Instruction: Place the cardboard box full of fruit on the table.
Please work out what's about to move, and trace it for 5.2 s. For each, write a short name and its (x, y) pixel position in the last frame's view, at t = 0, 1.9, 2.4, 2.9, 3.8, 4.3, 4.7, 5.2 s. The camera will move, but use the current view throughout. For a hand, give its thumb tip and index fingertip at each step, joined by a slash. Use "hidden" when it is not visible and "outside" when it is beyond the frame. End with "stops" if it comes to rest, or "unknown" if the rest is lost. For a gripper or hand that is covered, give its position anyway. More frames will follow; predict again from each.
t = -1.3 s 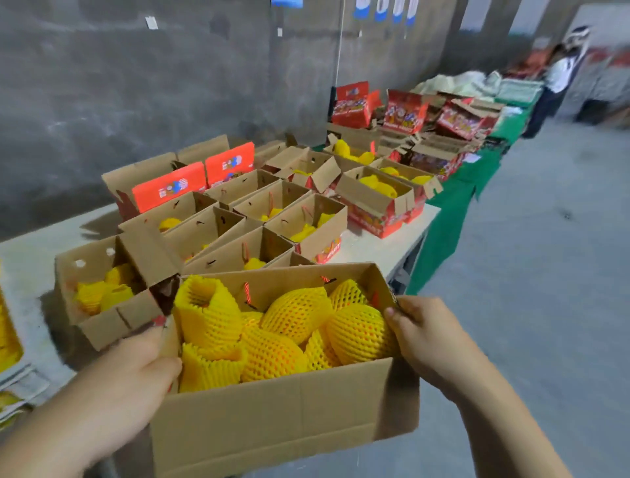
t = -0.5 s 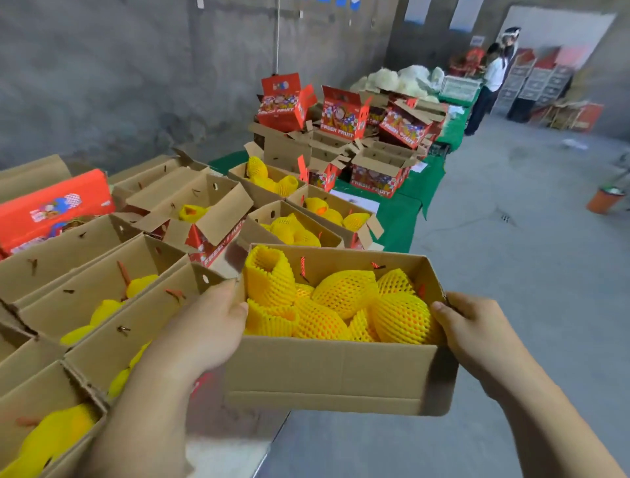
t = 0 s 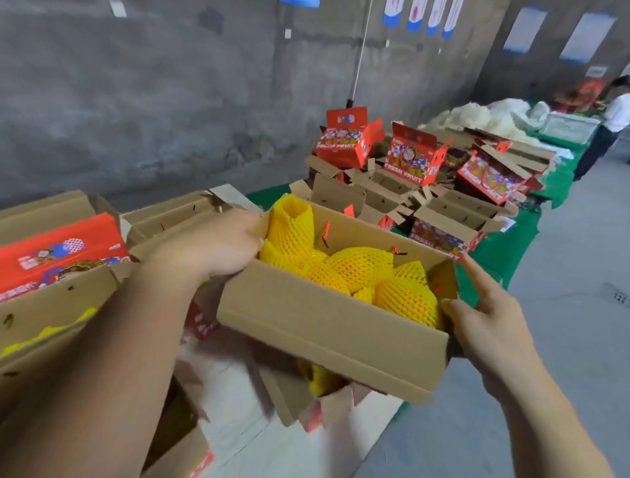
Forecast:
cardboard fruit box: (340, 301) (359, 257) stops
cardboard fruit box: (202, 291) (202, 291) (212, 265) (213, 272) (201, 254) (219, 318) (224, 346) (205, 408)
left hand: (266, 235)/(278, 246) (300, 276)/(305, 263) (222, 296)/(193, 282) (224, 305)/(210, 295) (203, 261)/(202, 270) (115, 400)/(149, 390) (208, 388)/(210, 384) outside
right hand: (448, 303)/(453, 248) (312, 251)/(298, 245) (249, 273)/(241, 261) (215, 273)/(217, 268) (232, 260)/(226, 237) (257, 279)/(226, 255) (260, 309)/(220, 301) (208, 351)/(116, 368)

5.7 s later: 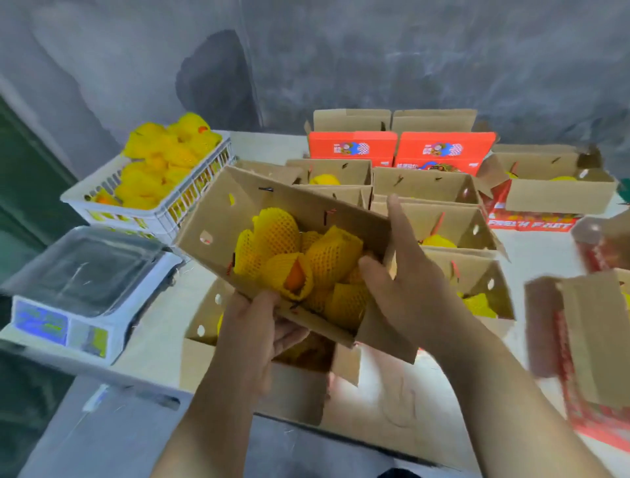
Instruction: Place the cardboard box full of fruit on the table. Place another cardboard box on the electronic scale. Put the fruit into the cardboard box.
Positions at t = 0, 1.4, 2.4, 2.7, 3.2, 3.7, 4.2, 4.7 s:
cardboard fruit box: (295, 261) (29, 232) (68, 253) (78, 255) (82, 261) stops
fruit in yellow foam net: hidden hidden hidden hidden (88, 133) (137, 140) (141, 144) (137, 148)
fruit in yellow foam net: hidden (199, 143) (199, 143) (199, 143) (199, 143) (195, 128) (189, 144) (176, 159)
left hand: (274, 293)/(283, 282) outside/(3, 247) outside outside/(8, 191) (89, 154)/(104, 146) (143, 152)/(143, 133) (147, 157)/(144, 140) (143, 160)/(143, 141)
right hand: (366, 261)/(391, 193) (46, 222)/(57, 189) (81, 240)/(71, 217) (76, 221)/(93, 212) (123, 163)/(141, 148) (177, 135)/(190, 106) (163, 143)/(186, 134) (150, 157)/(174, 141)

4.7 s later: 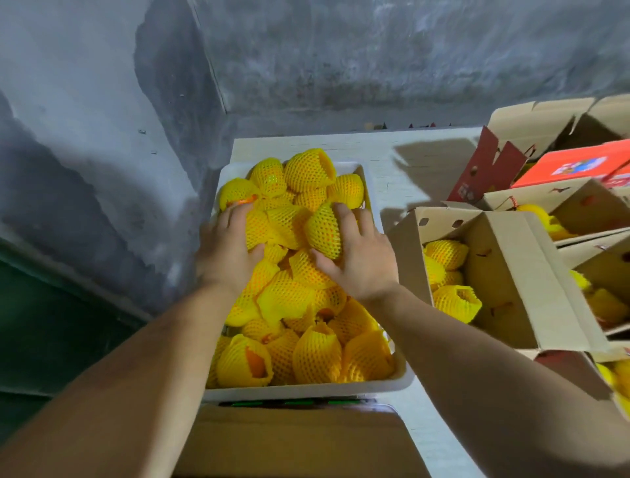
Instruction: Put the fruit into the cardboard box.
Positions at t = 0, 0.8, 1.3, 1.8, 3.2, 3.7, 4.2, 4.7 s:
fruit in yellow foam net: (256, 230) (260, 285) outside outside outside outside outside outside
fruit in yellow foam net: (326, 232) (314, 240) outside outside outside outside outside outside
left hand: (264, 247)/(251, 210) (263, 264)/(258, 256) outside unknown
right hand: (312, 250)/(336, 206) (282, 299)/(321, 220) outside unknown

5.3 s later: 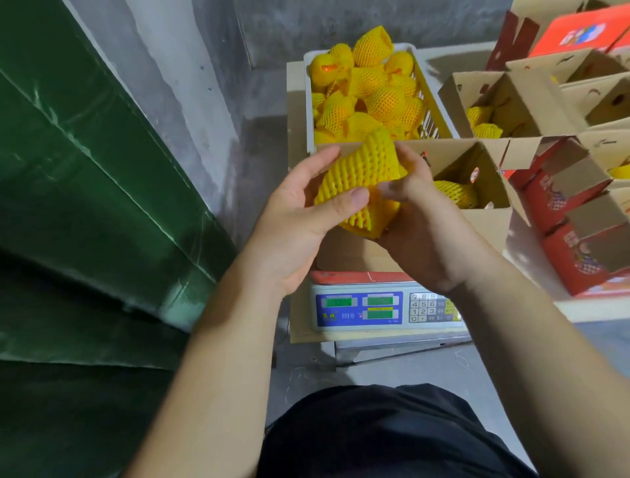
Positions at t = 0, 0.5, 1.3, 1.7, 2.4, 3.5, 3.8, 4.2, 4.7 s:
fruit in yellow foam net: (359, 187) (365, 182) (371, 151) (395, 188) stops
fruit in yellow foam net: hidden hidden (376, 86) (363, 115) (344, 114) hidden hidden (355, 204) (355, 204)
fruit in yellow foam net: (385, 103) (385, 103) (385, 103) (387, 99) (379, 100) (333, 175) (343, 190) (377, 135) (340, 181)
left hand: (364, 192)/(339, 156) (365, 211)/(348, 158) (396, 137)/(359, 105) (379, 120)/(346, 108) (359, 128)/(333, 105) (353, 169)/(324, 147) (345, 185)/(339, 179) (303, 153)/(331, 160) (330, 188)/(341, 178)
right hand: (376, 190)/(380, 144) (360, 186)/(382, 164) (395, 125)/(403, 102) (393, 93)/(400, 76) (380, 104)/(400, 76) (320, 217)/(330, 146) (325, 236)/(338, 159) (351, 173)/(384, 110) (348, 201)/(353, 157)

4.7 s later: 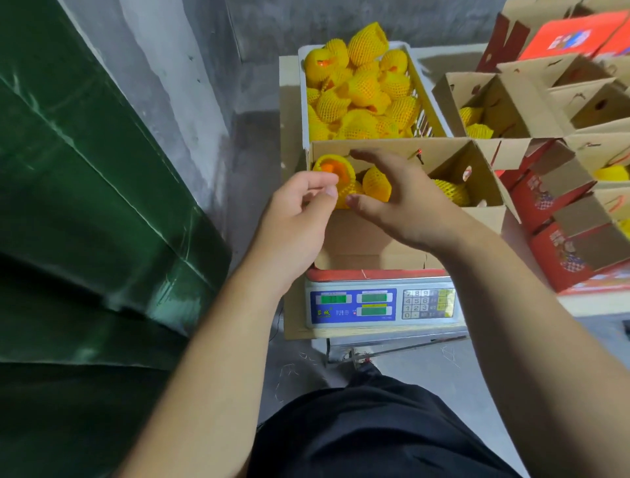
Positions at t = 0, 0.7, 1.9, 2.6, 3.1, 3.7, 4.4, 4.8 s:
fruit in yellow foam net: hidden hidden (340, 146) (327, 139) (343, 134) (348, 89) (429, 202) (429, 202)
fruit in yellow foam net: hidden hidden hidden (376, 165) (382, 156) (412, 87) (482, 152) (393, 165)
left hand: (331, 184)/(342, 174) (331, 178)/(348, 163) (366, 147)/(343, 130) (364, 139)/(348, 119) (370, 125)/(341, 96) (372, 42)/(343, 79) (458, 160)/(438, 128) (379, 170)/(367, 141)
right hand: (349, 198)/(353, 153) (349, 195)/(350, 150) (395, 105)/(380, 120) (366, 134)/(370, 140) (376, 155)/(394, 134) (420, 50)/(414, 51) (496, 120)/(490, 115) (393, 161)/(394, 133)

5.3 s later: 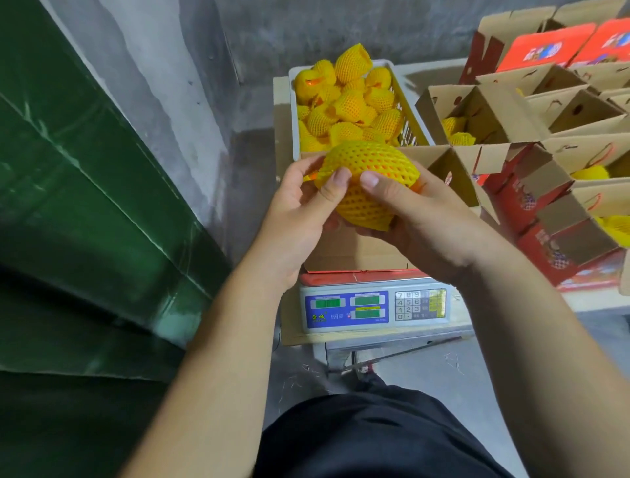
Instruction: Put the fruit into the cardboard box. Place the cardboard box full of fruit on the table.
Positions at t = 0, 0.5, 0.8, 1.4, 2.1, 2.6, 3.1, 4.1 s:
cardboard fruit box: (384, 222) (384, 222) (384, 222) (384, 222) (384, 222) (380, 214) (371, 222) outside
fruit in yellow foam net: (366, 182) (378, 185) (368, 181) (418, 172) stops
left hand: (345, 170)/(332, 158) (369, 186)/(352, 171) (386, 185)/(368, 181) (341, 181)/(328, 161) (337, 198)/(341, 183) (320, 201)/(291, 176) (306, 202)/(311, 209) outside
right hand: (367, 179)/(356, 159) (404, 160)/(377, 158) (384, 175)/(367, 158) (416, 181)/(425, 133) (354, 210)/(349, 186) (419, 182)/(421, 159) (459, 203)/(451, 210) outside

